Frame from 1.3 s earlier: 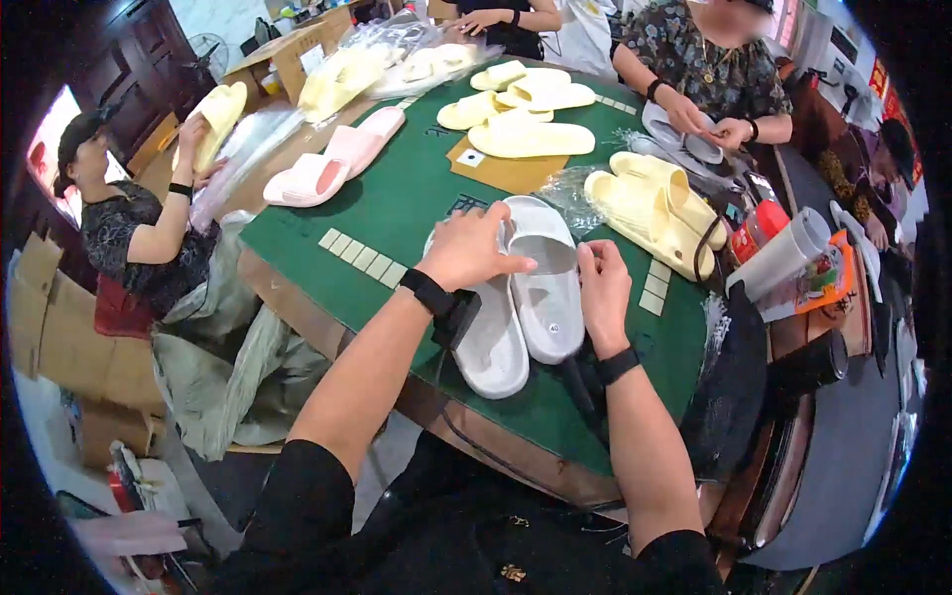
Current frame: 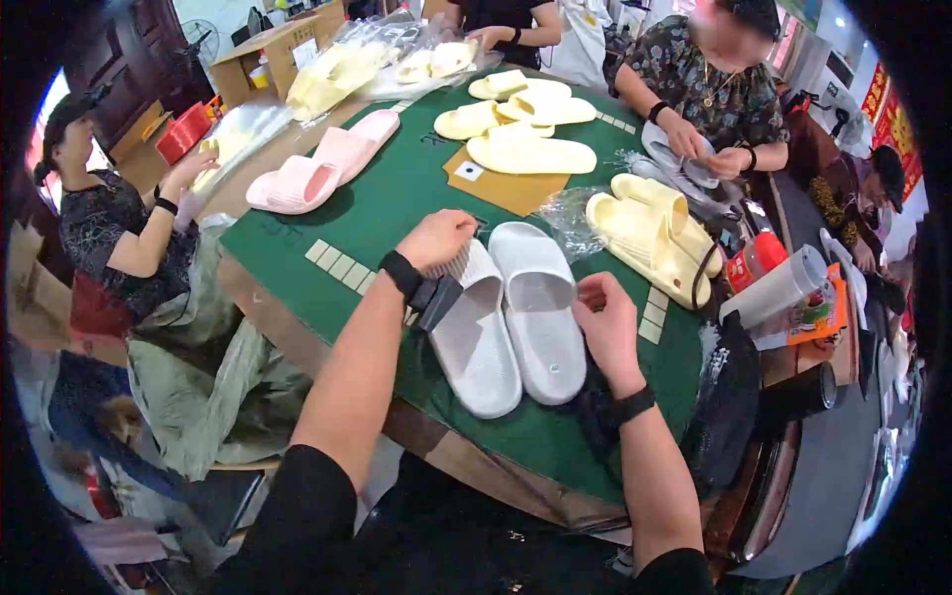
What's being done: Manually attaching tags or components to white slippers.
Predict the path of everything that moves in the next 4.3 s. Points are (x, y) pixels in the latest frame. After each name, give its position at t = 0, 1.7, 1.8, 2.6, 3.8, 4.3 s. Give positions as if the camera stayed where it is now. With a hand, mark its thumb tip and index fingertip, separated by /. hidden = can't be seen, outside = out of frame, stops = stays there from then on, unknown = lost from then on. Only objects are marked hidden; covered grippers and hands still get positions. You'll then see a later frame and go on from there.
left hand: (472, 226)/(471, 220) (541, 260)/(540, 259) stops
right hand: (576, 301)/(583, 288) (551, 269)/(554, 264) stops

